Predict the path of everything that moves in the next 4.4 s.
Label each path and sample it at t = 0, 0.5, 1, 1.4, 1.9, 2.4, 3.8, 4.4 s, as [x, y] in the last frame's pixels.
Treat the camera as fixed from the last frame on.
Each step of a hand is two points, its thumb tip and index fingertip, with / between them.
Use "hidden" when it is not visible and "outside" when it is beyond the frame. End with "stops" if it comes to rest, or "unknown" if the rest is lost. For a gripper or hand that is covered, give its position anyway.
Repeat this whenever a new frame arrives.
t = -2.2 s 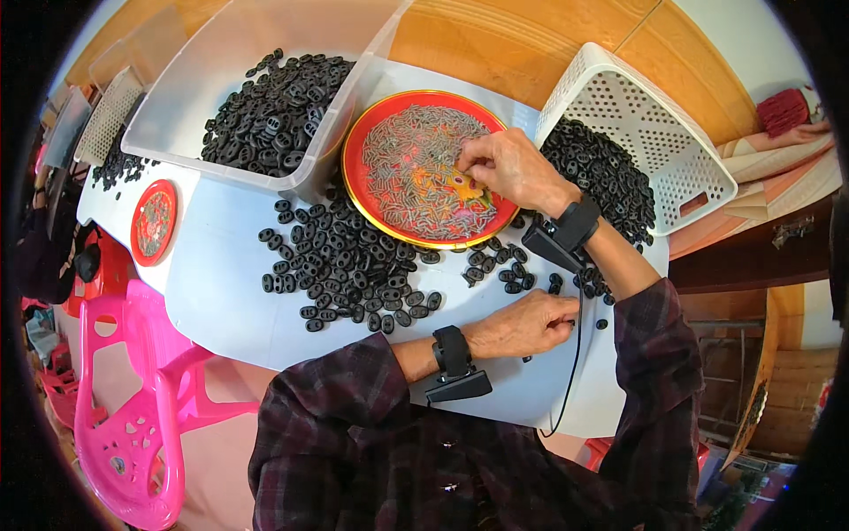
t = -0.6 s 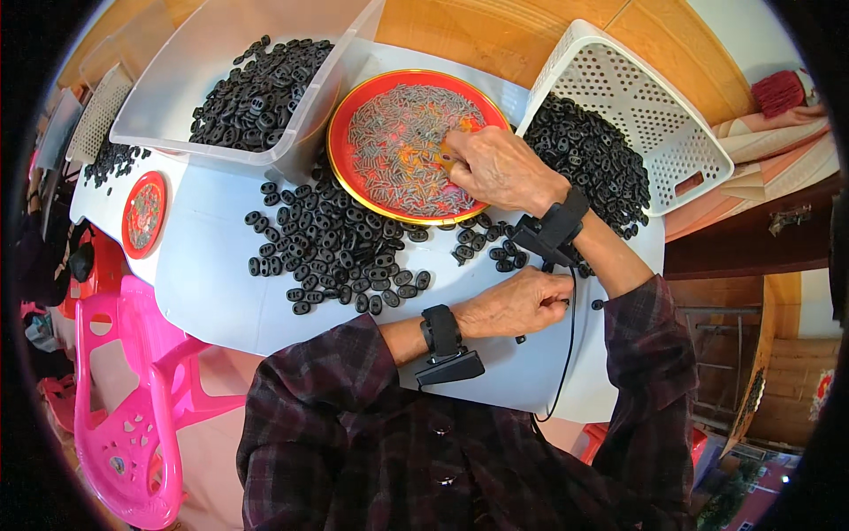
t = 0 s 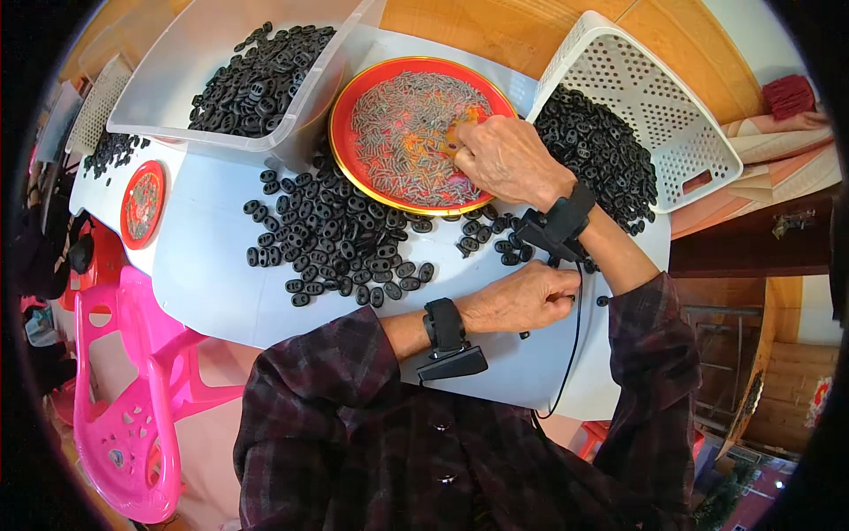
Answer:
small metal spring: hidden hidden hidden [466, 149] hidden hidden [554, 250] [555, 252]
left hand: [561, 302]/[551, 297] [562, 302]/[554, 297] [561, 303]/[555, 297] [561, 302]/[554, 296] [562, 302]/[558, 298] [562, 303]/[558, 300] [549, 257]/[549, 259] [551, 258]/[550, 259]
right hand: [468, 150]/[476, 148] [456, 141]/[456, 140] [467, 155]/[454, 156] [487, 135]/[478, 138] [460, 152]/[453, 145] [456, 156]/[461, 153] [572, 255]/[572, 246] [567, 261]/[570, 250]

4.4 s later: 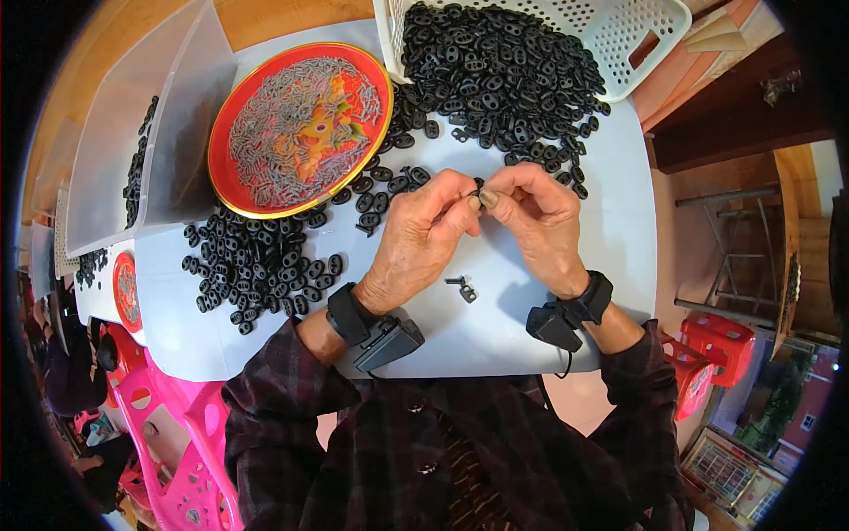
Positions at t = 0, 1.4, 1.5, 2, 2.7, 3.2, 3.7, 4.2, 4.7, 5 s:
small metal spring: [474, 194] hidden hidden hidden hidden hidden [493, 215] [497, 201] [490, 211] hidden
black oval cord-lock housing: hidden hidden hidden [439, 191] [439, 191] [460, 185] [463, 181] [486, 188] [483, 198] [489, 209]
small black plastic plunger: [479, 189] hidden hidden [513, 199] hidden hidden hidden [503, 206] stops
left hand: [472, 202]/[474, 203] [431, 209]/[440, 198] [436, 210]/[445, 200] [396, 213]/[405, 198] [419, 201]/[430, 179] [438, 195]/[447, 176] [455, 196]/[458, 180] [468, 192]/[484, 191] [471, 204]/[483, 203] [479, 214]/[488, 216]
right hand: [490, 199]/[490, 185] [533, 189]/[527, 185] [529, 190]/[522, 185] [521, 202]/[516, 200] [499, 226]/[501, 224] [500, 222]/[501, 220] [505, 216]/[504, 214] [511, 210]/[502, 194] [501, 218]/[496, 201] [498, 225]/[492, 195]

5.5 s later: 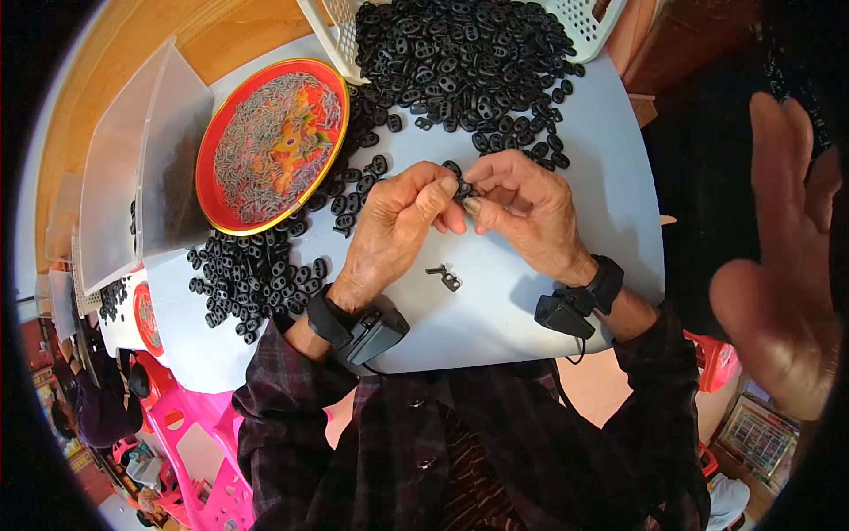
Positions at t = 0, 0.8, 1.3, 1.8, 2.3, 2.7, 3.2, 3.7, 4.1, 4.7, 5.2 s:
black oval cord-lock housing: [462, 190] [461, 200] [461, 204] [463, 215] [471, 210] [466, 202] [468, 204] [471, 188] hidden hidden hidden
left hand: [448, 180]/[459, 198] [447, 201]/[446, 215] [447, 196]/[456, 214] [456, 206]/[443, 228] [462, 205]/[453, 228] [458, 196]/[456, 222] [459, 197]/[460, 224] [459, 194]/[460, 232] [477, 249]/[460, 268] [470, 255]/[461, 267] [467, 256]/[460, 263]
right hand: [473, 204]/[471, 174] [471, 212]/[458, 181] [466, 226]/[457, 187] [463, 236]/[461, 201] [464, 228]/[471, 202] [464, 224]/[462, 187] [470, 219]/[466, 188] [478, 192]/[473, 181] [375, 129]/[363, 117] [124, 157]/[140, 153] [291, 133]/[305, 131]

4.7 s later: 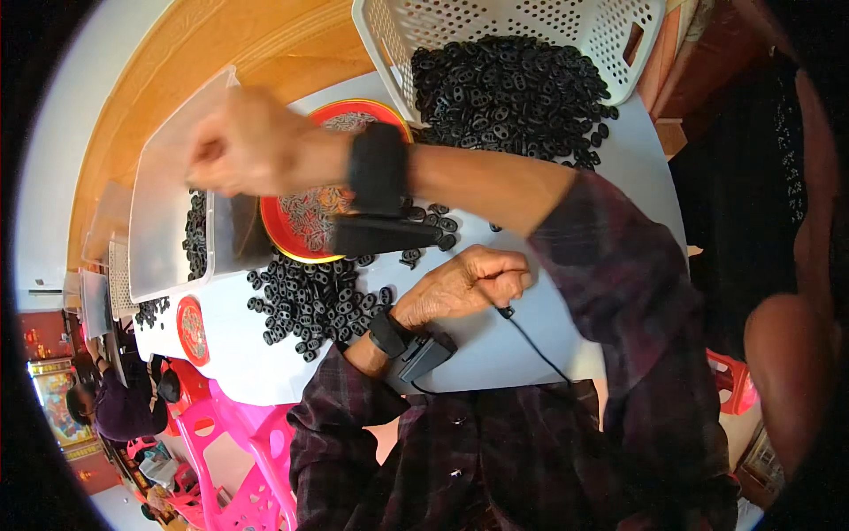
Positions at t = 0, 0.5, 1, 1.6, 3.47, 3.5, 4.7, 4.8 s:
left hand: [522, 287]/[513, 296] [519, 287]/[511, 293] [524, 283]/[511, 296] [523, 282]/[511, 297] [497, 252]/[496, 269] [494, 250]/[494, 268] [454, 213]/[466, 211] [452, 214]/[466, 214]
right hand: [199, 181]/[213, 178] [363, 172]/[375, 171] [468, 202]/[462, 197] [491, 163]/[488, 162] [480, 180]/[487, 177] [480, 179]/[487, 178] [489, 213]/[472, 208] [491, 219]/[471, 213]

